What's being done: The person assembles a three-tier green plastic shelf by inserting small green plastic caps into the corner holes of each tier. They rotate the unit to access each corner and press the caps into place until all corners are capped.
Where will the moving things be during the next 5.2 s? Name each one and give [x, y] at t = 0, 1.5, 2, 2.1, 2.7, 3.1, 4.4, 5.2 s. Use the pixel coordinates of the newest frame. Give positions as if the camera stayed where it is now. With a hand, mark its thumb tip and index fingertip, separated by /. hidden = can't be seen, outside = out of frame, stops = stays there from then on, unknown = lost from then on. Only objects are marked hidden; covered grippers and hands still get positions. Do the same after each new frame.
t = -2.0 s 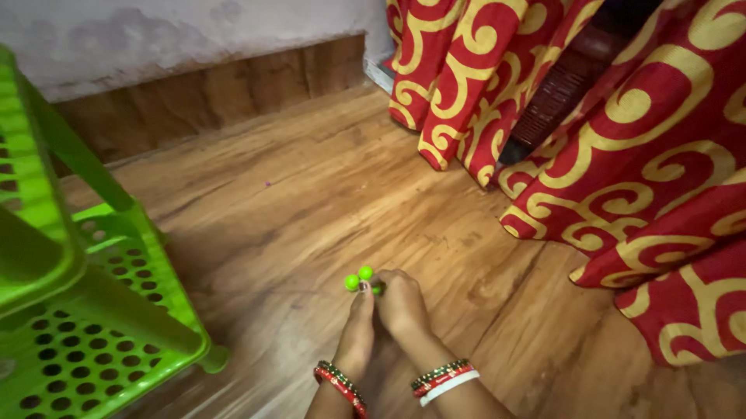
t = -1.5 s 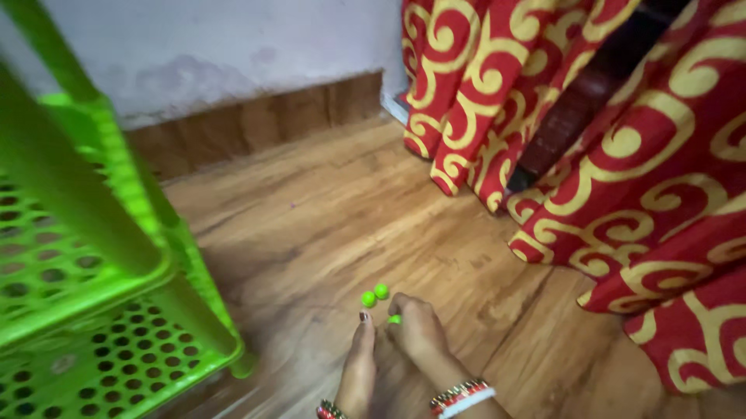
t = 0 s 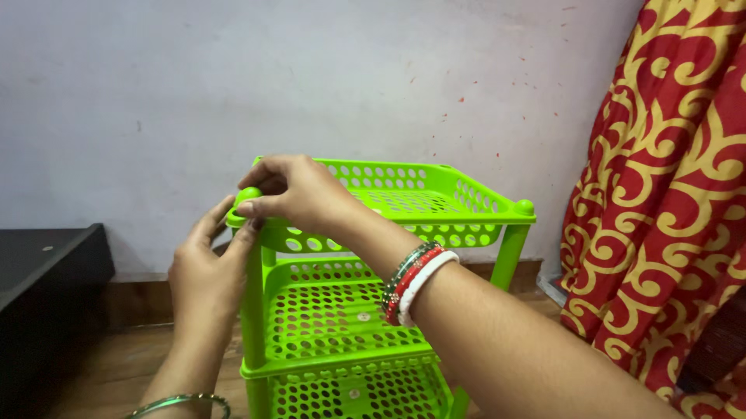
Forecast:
three-tier green plastic shelf: [367, 305] [359, 312] [359, 307] [358, 309] [361, 312] [357, 316] stops
small round green plastic cap: [248, 198] [233, 202] [233, 200] [233, 200] [234, 198] hidden hidden hidden
left hand: [257, 218]/[230, 195] [250, 223]/[219, 195] [250, 225]/[222, 203] [251, 225]/[224, 202] [249, 222]/[223, 196] [250, 226]/[219, 199] [242, 224]/[204, 201] [248, 232]/[220, 230]
right hand: [243, 205]/[243, 186] [240, 212]/[219, 198] [212, 206]/[244, 188] [212, 207]/[246, 192] [224, 207]/[235, 196] [209, 206]/[248, 197] [195, 202]/[232, 201] [180, 193]/[220, 183]

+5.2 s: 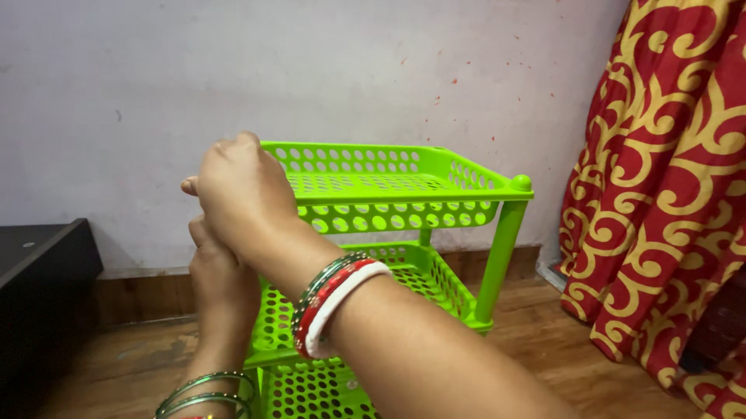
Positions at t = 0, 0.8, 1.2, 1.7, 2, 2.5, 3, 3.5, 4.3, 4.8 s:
right hand: [176, 181]/[216, 170] [196, 191]/[235, 182] [205, 189]/[218, 179] [205, 186]/[208, 177] [198, 187]/[220, 183] [209, 189]/[213, 179] [193, 195]/[247, 186] [196, 190]/[228, 185] [186, 186]/[237, 180] [203, 184]/[217, 179]

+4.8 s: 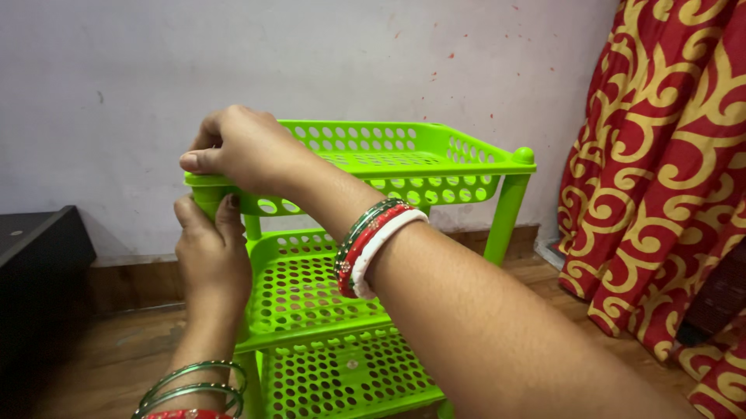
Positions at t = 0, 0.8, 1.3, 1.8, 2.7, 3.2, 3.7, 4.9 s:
three-tier green plastic shelf: [354, 277] [355, 281] [356, 280] [354, 278] [347, 284] [358, 282] [372, 287] [386, 274]
small round green plastic cap: hidden hidden [201, 163] [200, 164] [198, 167] [329, 116] stops
left hand: [229, 197]/[211, 204] [231, 199]/[215, 209] [233, 197]/[214, 205] [230, 199]/[211, 207] [236, 215]/[211, 214] [324, 244]/[303, 174] [409, 223]/[364, 166] [319, 249]/[285, 200]
right hand: [185, 163]/[200, 158] [181, 164]/[200, 158] [180, 173]/[181, 153] [175, 175]/[209, 173] [165, 185]/[216, 169] [412, 214]/[420, 171] [453, 211]/[483, 199] [426, 183]/[430, 189]

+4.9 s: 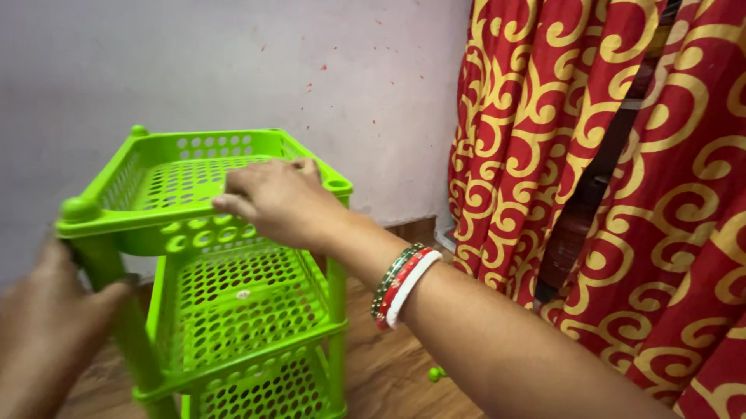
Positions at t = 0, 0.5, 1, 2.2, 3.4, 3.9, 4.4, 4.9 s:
three-tier green plastic shelf: [233, 291] [218, 305] [272, 317] [272, 317] [236, 302] [231, 304] [225, 296] [228, 290]
small round green plastic cap: [435, 374] [435, 374] [435, 374] hidden [340, 179] stops
left hand: [131, 282]/[81, 235] [201, 290]/[83, 239] [436, 340]/[406, 312] [421, 361]/[404, 363] [320, 229]/[304, 188] [309, 232]/[303, 195] [310, 222]/[298, 191] [311, 211]/[303, 196]
right hand: [213, 202]/[236, 205] [329, 197]/[339, 178] [459, 317]/[456, 322] [442, 383]/[438, 378] [328, 181]/[327, 163] [337, 198]/[332, 178] [322, 192]/[336, 185] [332, 187]/[340, 182]

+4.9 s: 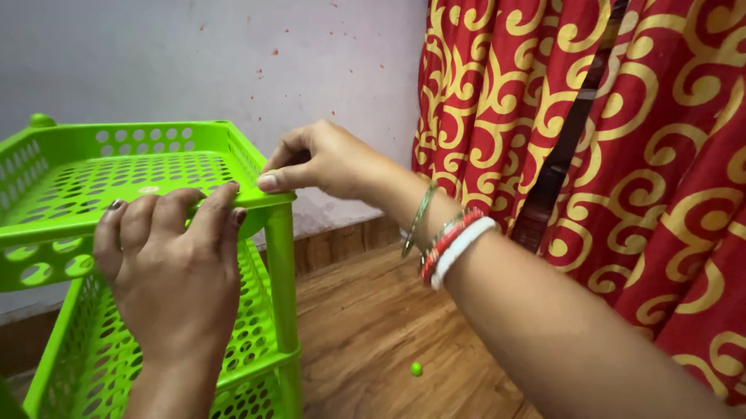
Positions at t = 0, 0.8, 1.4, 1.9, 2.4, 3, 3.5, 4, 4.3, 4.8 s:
three-tier green plastic shelf: [152, 308] [153, 309] [153, 309] [159, 310] [159, 312] [160, 316] [148, 327] [141, 333] [147, 334] [139, 337]
small round green plastic cap: [269, 178] [277, 178] [277, 181] [278, 183] [283, 181] [283, 180] [275, 185] [268, 193] [270, 190] [215, 214]
left hand: [236, 215]/[225, 197] [231, 214]/[228, 202] [232, 214]/[231, 199] [237, 215]/[234, 203] [237, 216]/[234, 204] [238, 215]/[234, 203] [254, 218]/[225, 204] [256, 211]/[202, 218] [249, 207]/[212, 216] [134, 186]/[135, 241]
right hand: [263, 185]/[276, 178] [257, 186]/[284, 185] [264, 183]/[287, 182] [274, 179]/[271, 179] [264, 190]/[277, 176] [264, 185]/[292, 184] [259, 189]/[275, 186] [262, 189]/[259, 189] [249, 191]/[280, 196] [267, 235]/[218, 196]

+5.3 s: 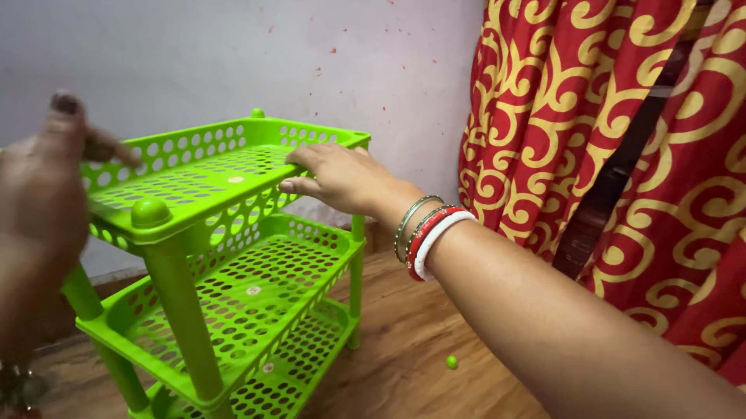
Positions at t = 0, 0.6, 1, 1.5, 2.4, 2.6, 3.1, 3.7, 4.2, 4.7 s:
three-tier green plastic shelf: [239, 289] [242, 289] [237, 292] [233, 282] [296, 290] [296, 290] [296, 290] [296, 290] [296, 290] [247, 281]
small round green plastic cap: [451, 362] [451, 362] [451, 362] [451, 362] [451, 362] [451, 362] [461, 361] [447, 326] [433, 203] [378, 161]
left hand: [68, 102]/[126, 158] [129, 197]/[95, 213] [129, 201]/[113, 201] [337, 202]/[310, 163] [456, 289]/[439, 280] [448, 308]/[431, 306] [439, 341]/[426, 343] [439, 328]/[439, 326] [430, 244]/[418, 215] [355, 195]/[342, 170]
right hand: [282, 188]/[290, 162] [231, 202]/[268, 172] [321, 157]/[337, 161] [336, 170]/[348, 164] [454, 297]/[451, 302] [451, 333]/[452, 332] [457, 380]/[449, 364] [449, 326]/[444, 322] [430, 211]/[428, 198] [370, 165]/[367, 147]

